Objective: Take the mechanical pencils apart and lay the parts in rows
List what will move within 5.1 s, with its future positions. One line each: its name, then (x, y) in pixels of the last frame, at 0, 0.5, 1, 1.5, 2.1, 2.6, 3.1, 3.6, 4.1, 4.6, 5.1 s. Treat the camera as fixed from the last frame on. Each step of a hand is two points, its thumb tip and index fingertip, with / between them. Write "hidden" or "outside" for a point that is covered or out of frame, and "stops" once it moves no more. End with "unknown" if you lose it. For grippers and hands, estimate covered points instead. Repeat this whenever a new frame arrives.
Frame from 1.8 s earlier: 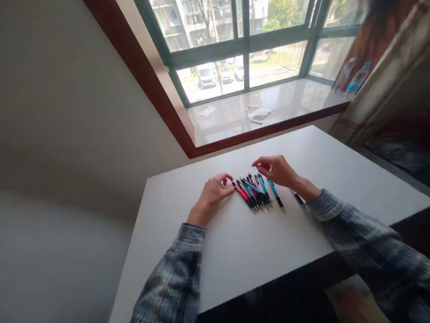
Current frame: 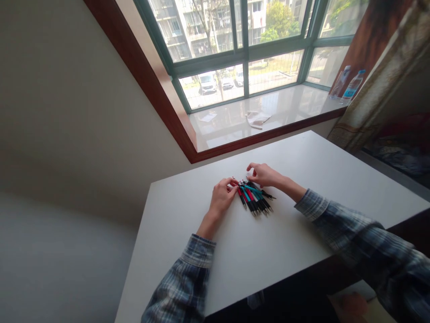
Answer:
teal mechanical pencil (barrel): (250, 189) (248, 186) (239, 181) (232, 179) (230, 192) (234, 197) (207, 187) (219, 181) (223, 188) stops
left hand: (239, 186)/(240, 184) (235, 185)/(236, 183) (227, 187)/(226, 192) (220, 182)/(221, 177) (211, 180)/(221, 175) (213, 172)/(225, 170) (189, 165)/(197, 164) (196, 173)/(204, 169) (207, 181)/(208, 180) (211, 181)/(211, 178) (210, 182)/(212, 177)
right hand: (248, 178)/(247, 173) (250, 192)/(244, 186) (241, 174)/(241, 166) (240, 177)/(246, 175) (236, 187)/(233, 198) (230, 195)/(230, 206) (204, 190)/(203, 193) (221, 186)/(221, 186) (230, 187)/(228, 195) stops

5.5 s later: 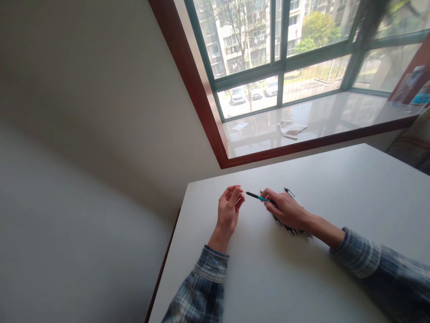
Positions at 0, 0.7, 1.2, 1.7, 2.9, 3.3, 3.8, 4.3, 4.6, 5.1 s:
small silver pencil tip: (241, 193) (222, 192) (212, 191) stops
left hand: (240, 189)/(240, 189) (208, 196)/(208, 196) (244, 192)/(249, 186) (244, 192)/(252, 194) (247, 190)/(256, 186) (255, 185)/(257, 191) (256, 184)/(253, 182) (259, 187)/(257, 186) (258, 185)/(259, 180) (247, 185)/(247, 182)
right hand: (266, 202)/(263, 204) (264, 205)/(261, 205) (261, 198)/(258, 208) (258, 205)/(254, 216) (257, 203)/(261, 213) (259, 202)/(256, 199) (262, 203)/(260, 205) (262, 204)/(260, 205) (264, 202)/(261, 201) (256, 200)/(253, 197)

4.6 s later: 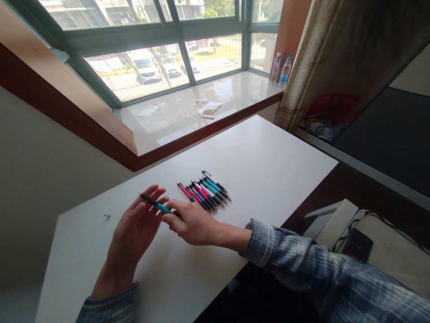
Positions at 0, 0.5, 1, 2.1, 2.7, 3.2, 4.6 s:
teal mechanical pencil (barrel): (164, 209) (146, 217) (151, 219) (157, 220) (160, 216) (158, 220) (156, 224)
black pencil grip section: hidden hidden hidden (117, 225) (75, 230) (100, 249) (92, 243)
thin white inner refill tube: hidden hidden hidden hidden (140, 212) (138, 217) (134, 223)
left hand: (144, 202)/(152, 191) (118, 214)/(125, 205) (117, 222)/(121, 204) (115, 224)/(120, 224) (67, 233)/(62, 226) (104, 248)/(104, 243) (93, 249)/(101, 240)
right hand: (162, 219)/(161, 219) (150, 223)/(147, 219) (159, 224)/(150, 220) (157, 227)/(153, 223) (162, 225)/(157, 221) (160, 228)/(156, 224) (157, 231)/(154, 226)

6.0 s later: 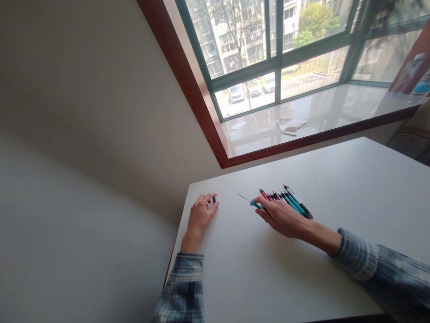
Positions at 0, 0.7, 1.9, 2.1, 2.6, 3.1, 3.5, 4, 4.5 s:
left hand: (217, 202)/(217, 196) (243, 198)/(245, 194) (208, 204)/(208, 210) (209, 206)/(208, 210) (210, 205)/(208, 210) (210, 204)/(210, 205) (211, 202)/(211, 205) (220, 202)/(222, 196) (215, 202)/(214, 196)

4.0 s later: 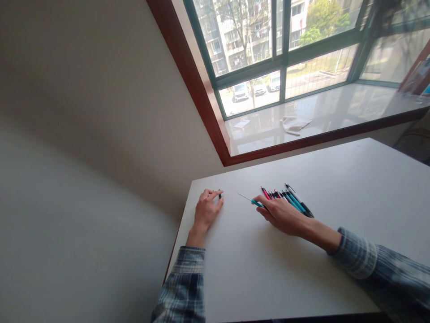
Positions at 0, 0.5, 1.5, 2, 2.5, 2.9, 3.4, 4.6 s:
thin white inner refill tube: (245, 197) (246, 197) (214, 186) (208, 206) (209, 207) (212, 204) stops
left hand: (222, 199)/(223, 192) (216, 198)/(216, 192) (208, 182)/(211, 182) (208, 197)/(207, 195) (208, 201)/(210, 201) (208, 200)/(209, 203) (222, 199)/(227, 192) (241, 198)/(241, 194)

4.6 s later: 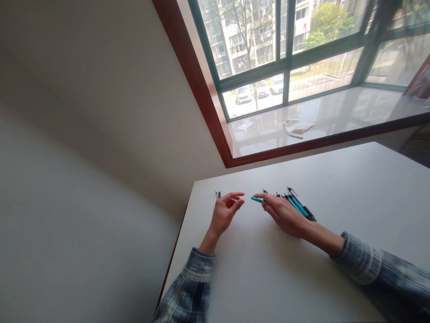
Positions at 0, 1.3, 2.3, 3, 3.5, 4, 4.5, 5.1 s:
teal mechanical pencil (barrel): (258, 200) (261, 194) (224, 211) (218, 207) (215, 211) (211, 215) (211, 215) (210, 211)
left hand: (243, 199)/(244, 195) (253, 209)/(250, 207) (206, 201)/(204, 200) (205, 198)/(206, 197) (206, 198)/(207, 196) (214, 207)/(215, 194) (212, 207)/(206, 191) (214, 220)/(212, 193)
right hand: (266, 204)/(254, 198) (267, 193)/(269, 194) (227, 220)/(224, 215) (221, 219)/(218, 218) (221, 219)/(213, 216) (216, 207)/(215, 207) (225, 200)/(224, 202) (220, 198)/(219, 198)

